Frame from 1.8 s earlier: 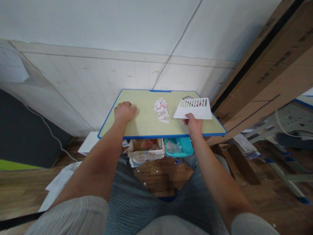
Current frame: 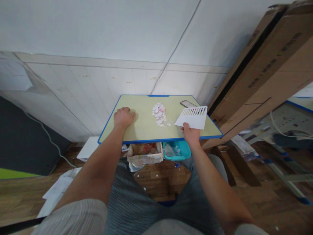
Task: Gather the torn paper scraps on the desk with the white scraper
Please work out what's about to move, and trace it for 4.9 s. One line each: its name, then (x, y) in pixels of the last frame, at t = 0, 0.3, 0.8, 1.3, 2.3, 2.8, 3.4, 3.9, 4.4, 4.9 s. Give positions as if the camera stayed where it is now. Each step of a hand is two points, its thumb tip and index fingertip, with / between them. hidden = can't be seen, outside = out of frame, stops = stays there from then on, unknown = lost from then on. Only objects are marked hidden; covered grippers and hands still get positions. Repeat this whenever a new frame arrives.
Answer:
white slotted scraper: (193, 117) (190, 121) (187, 115) (199, 119) (177, 123) (171, 125) (172, 119) (173, 121) (191, 116) (182, 114)
left hand: (133, 112)/(129, 111) (133, 113)/(129, 111) (137, 110)/(135, 108) (142, 106)/(139, 102) (144, 105)/(143, 104) (142, 105)/(142, 104) (142, 104)/(142, 104) (143, 105)/(143, 103) stops
right hand: (183, 123)/(183, 127) (182, 126)/(184, 132) (179, 120)/(180, 128) (188, 123)/(188, 132) (168, 132)/(172, 141) (163, 134)/(163, 138) (166, 128)/(166, 136) (166, 131)/(169, 138) (181, 123)/(182, 130) (175, 123)/(177, 130)

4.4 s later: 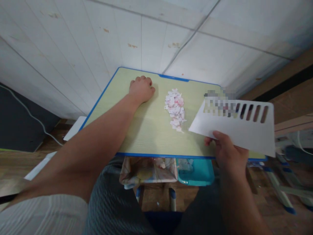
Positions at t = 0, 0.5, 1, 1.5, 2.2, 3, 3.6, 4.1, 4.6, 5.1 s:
white slotted scraper: (235, 125) (218, 119) (223, 126) (234, 130) (210, 136) (221, 120) (209, 123) (220, 131) (227, 132) (225, 127)
left hand: (152, 88)/(151, 85) (152, 88)/(151, 85) (155, 88)/(153, 84) (156, 90)/(153, 83) (159, 89)/(153, 83) (154, 88)/(154, 83) stops
right hand: (211, 131)/(208, 142) (201, 129)/(201, 141) (205, 137)/(209, 146) (213, 138)/(215, 144) (193, 147)/(195, 161) (199, 130)/(197, 139) (191, 134)/(192, 146) (200, 144)/(206, 151) (212, 144)/(216, 152) (205, 135)/(204, 143)

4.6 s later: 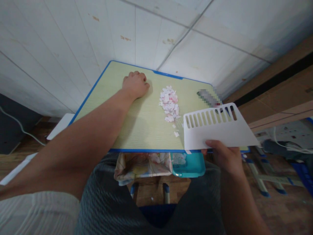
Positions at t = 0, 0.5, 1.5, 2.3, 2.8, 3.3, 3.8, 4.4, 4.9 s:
white slotted scraper: (217, 127) (215, 122) hidden (227, 123) (224, 126) (226, 125) (217, 119) (214, 126) (210, 120)
right hand: (203, 138)/(207, 145) (197, 131)/(196, 138) unknown

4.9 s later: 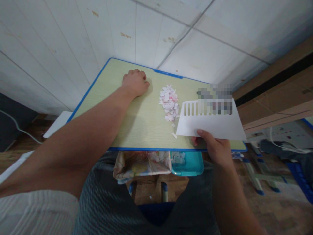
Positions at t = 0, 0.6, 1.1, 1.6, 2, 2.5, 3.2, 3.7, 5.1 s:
white slotted scraper: (210, 119) (209, 120) (211, 121) (211, 121) (209, 123) (207, 124) (194, 125) (200, 124) (196, 126)
right hand: (196, 129)/(198, 138) (194, 130)/(196, 138) (196, 129)/(198, 137) (195, 129)/(197, 135) (195, 134)/(199, 139) (194, 134)/(197, 141) (182, 136)/(184, 146) (187, 134)/(189, 142) (183, 138)/(186, 148)

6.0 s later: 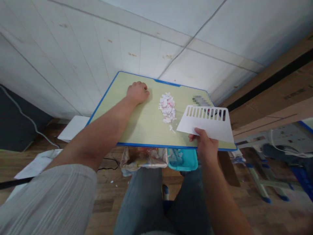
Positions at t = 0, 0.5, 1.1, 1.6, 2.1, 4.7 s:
white slotted scraper: (206, 122) (200, 120) (202, 118) (202, 119) (203, 119) (194, 130)
bin lined with a plastic bag: (144, 159) (144, 159) (144, 159) (144, 159) (144, 159) (152, 161)
left hand: (146, 92)/(146, 90) (144, 92)/(143, 90) (146, 93)/(146, 91) (153, 96)/(153, 94) (170, 167)/(170, 165) (139, 174)/(129, 153)
right hand: (193, 129)/(195, 131) (194, 127)/(194, 129) (195, 126)/(198, 123) (196, 126)/(199, 123) (198, 123)/(201, 122) (186, 147)/(181, 147)

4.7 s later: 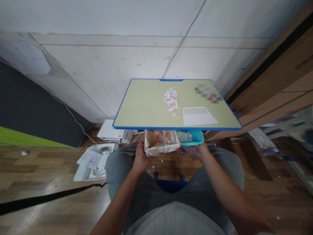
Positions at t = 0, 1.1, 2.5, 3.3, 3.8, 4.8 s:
white slotted scraper: (199, 116) (199, 116) (184, 86) (197, 95) (191, 101) (208, 105)
bin lined with a plastic bag: (161, 142) (154, 136) stops
left hand: (154, 155)/(145, 139) (132, 145)/(130, 138) (172, 91)/(175, 84) (155, 89)/(155, 83) (153, 90)/(153, 84) (183, 145)/(186, 145)
right hand: (194, 133)/(189, 133) (209, 135)/(208, 134) (174, 86)/(175, 95) (179, 111)/(183, 114) (180, 117)/(186, 119) (197, 111)/(201, 115)

